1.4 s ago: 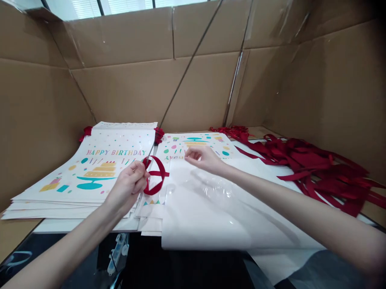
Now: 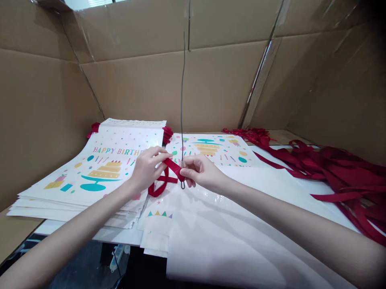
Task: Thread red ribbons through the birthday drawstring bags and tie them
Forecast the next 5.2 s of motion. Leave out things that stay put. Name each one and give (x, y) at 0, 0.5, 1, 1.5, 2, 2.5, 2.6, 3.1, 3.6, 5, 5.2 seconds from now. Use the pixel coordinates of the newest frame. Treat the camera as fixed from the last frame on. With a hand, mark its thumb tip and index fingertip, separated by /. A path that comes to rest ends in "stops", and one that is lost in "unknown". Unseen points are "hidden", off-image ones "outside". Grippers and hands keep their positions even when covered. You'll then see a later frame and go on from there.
white birthday drawstring bag: (247, 223) (247, 223) (247, 223) (247, 223) (247, 223) (239, 216) (239, 216) (241, 216) (238, 217) (238, 211) (238, 211)
red ribbon: (166, 173) (156, 171) (157, 175) (171, 179) (170, 178) (168, 177) (168, 177) (174, 179) (170, 180) stops
thin metal threading wire: (182, 108) (174, 135) (167, 133) (147, 138) (130, 150) (126, 154) (125, 154) (134, 155) (140, 156) (137, 153) (138, 153)
left hand: (165, 159)/(173, 159) (139, 156)/(141, 155) (135, 169)/(137, 167) (166, 168)/(168, 165) (166, 169)/(164, 175) (163, 166)/(162, 172) (162, 167)/(162, 172) (176, 169)/(177, 173) (177, 176)/(170, 179) stops
right hand: (175, 173)/(187, 177) (180, 178)/(185, 182) (181, 178)/(184, 184) (182, 182)/(185, 186) (177, 179)/(173, 174) (179, 176)/(182, 177) (179, 176)/(180, 177) (179, 176)/(182, 170) (182, 182)/(181, 177) (183, 179)/(184, 184) (183, 178)/(185, 184)

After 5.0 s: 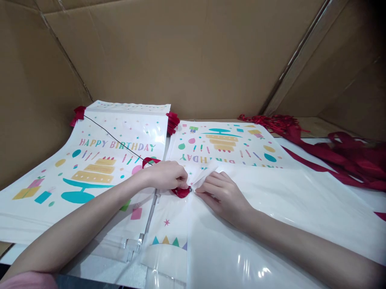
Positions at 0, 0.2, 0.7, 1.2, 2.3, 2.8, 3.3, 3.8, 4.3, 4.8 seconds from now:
thin metal threading wire: (133, 152) (134, 153) (138, 157) (140, 158) (139, 158) (140, 158) (142, 158) stops
left hand: (186, 185)/(179, 190) (187, 186)/(179, 191) (189, 188)/(180, 192) (191, 187)/(180, 191) (190, 186)/(182, 190) (188, 187)/(180, 191) (189, 188)/(180, 192) (192, 190)/(182, 194) (193, 191)/(184, 195) (191, 187)/(185, 192)
right hand: (199, 189)/(200, 195) (199, 189)/(201, 197) (199, 189)/(203, 198) (199, 189)/(205, 198) (198, 189)/(202, 194) (200, 192)/(195, 194) (200, 191)/(205, 200) (202, 191)/(207, 201) (201, 190)/(207, 200) (197, 192)/(202, 195)

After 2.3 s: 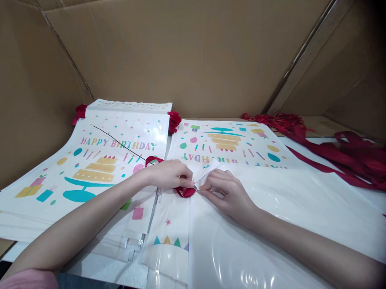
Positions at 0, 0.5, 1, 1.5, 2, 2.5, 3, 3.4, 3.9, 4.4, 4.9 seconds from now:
white birthday drawstring bag: (271, 229) (271, 228) (271, 228) (269, 228) (268, 228) (268, 228) (271, 228) (273, 226) (277, 221) (274, 220) (277, 229)
thin metal threading wire: (140, 157) (141, 157) (143, 157) (144, 158) (145, 159) (144, 157) (137, 156) (140, 163) (149, 156) (142, 162) (145, 166)
left hand: (192, 186)/(183, 190) (189, 186)/(181, 191) (190, 188)/(182, 192) (194, 190)/(184, 194) (194, 190)/(185, 194) (193, 187)/(186, 191) (192, 186)/(186, 192) (196, 186)/(191, 186) (187, 183)/(188, 186) (179, 177)/(172, 181) (189, 181)/(183, 185)
right hand: (200, 188)/(204, 194) (202, 192)/(197, 194) (202, 191)/(206, 200) (204, 191)/(208, 201) (203, 190)/(208, 200) (199, 191)/(203, 195) (200, 190)/(199, 191) (201, 188)/(198, 190) (205, 194)/(199, 198) (204, 201)/(192, 197) (203, 201)/(192, 196)

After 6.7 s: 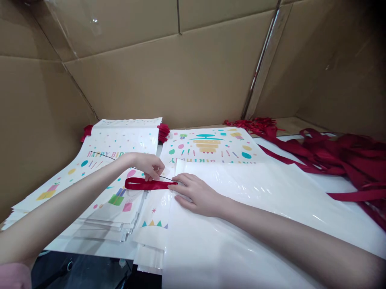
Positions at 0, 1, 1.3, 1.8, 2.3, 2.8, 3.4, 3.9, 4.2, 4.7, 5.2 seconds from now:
white birthday drawstring bag: (247, 223) (249, 226) (253, 226) (253, 225) (256, 226) (257, 228) (258, 229) (255, 224) stops
red ribbon: (150, 185) (152, 185) (152, 184) (166, 183) (170, 183) (173, 185) stops
thin metal threading wire: (136, 168) (138, 173) (142, 174) hidden hidden hidden hidden hidden hidden hidden hidden
left hand: (158, 179)/(155, 177) (121, 167)/(122, 164) (122, 167)/(119, 169) (156, 176)/(157, 179) (160, 180)/(160, 182) (164, 181)/(165, 184) (174, 182)/(175, 184) (176, 182)/(175, 183) (171, 180)/(169, 186) (174, 182)/(172, 185) (170, 180)/(172, 183)
right hand: (177, 198)/(170, 191) (177, 197)/(173, 177) (177, 197)/(173, 177) (176, 197)/(172, 173) (177, 196)/(175, 169) stops

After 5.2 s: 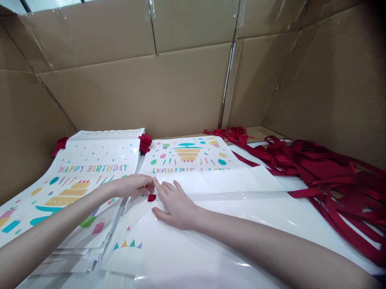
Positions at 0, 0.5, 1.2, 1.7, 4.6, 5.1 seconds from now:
white birthday drawstring bag: (226, 229) (224, 226) (223, 229) (227, 240) (195, 261) (193, 258)
red ribbon: (151, 197) (153, 196) (154, 196) (288, 222) stops
left hand: (148, 192)/(150, 195) (152, 191)/(150, 191) (157, 190)/(154, 192) (148, 187)/(149, 192) (160, 213)/(171, 203) (160, 212)/(171, 202)

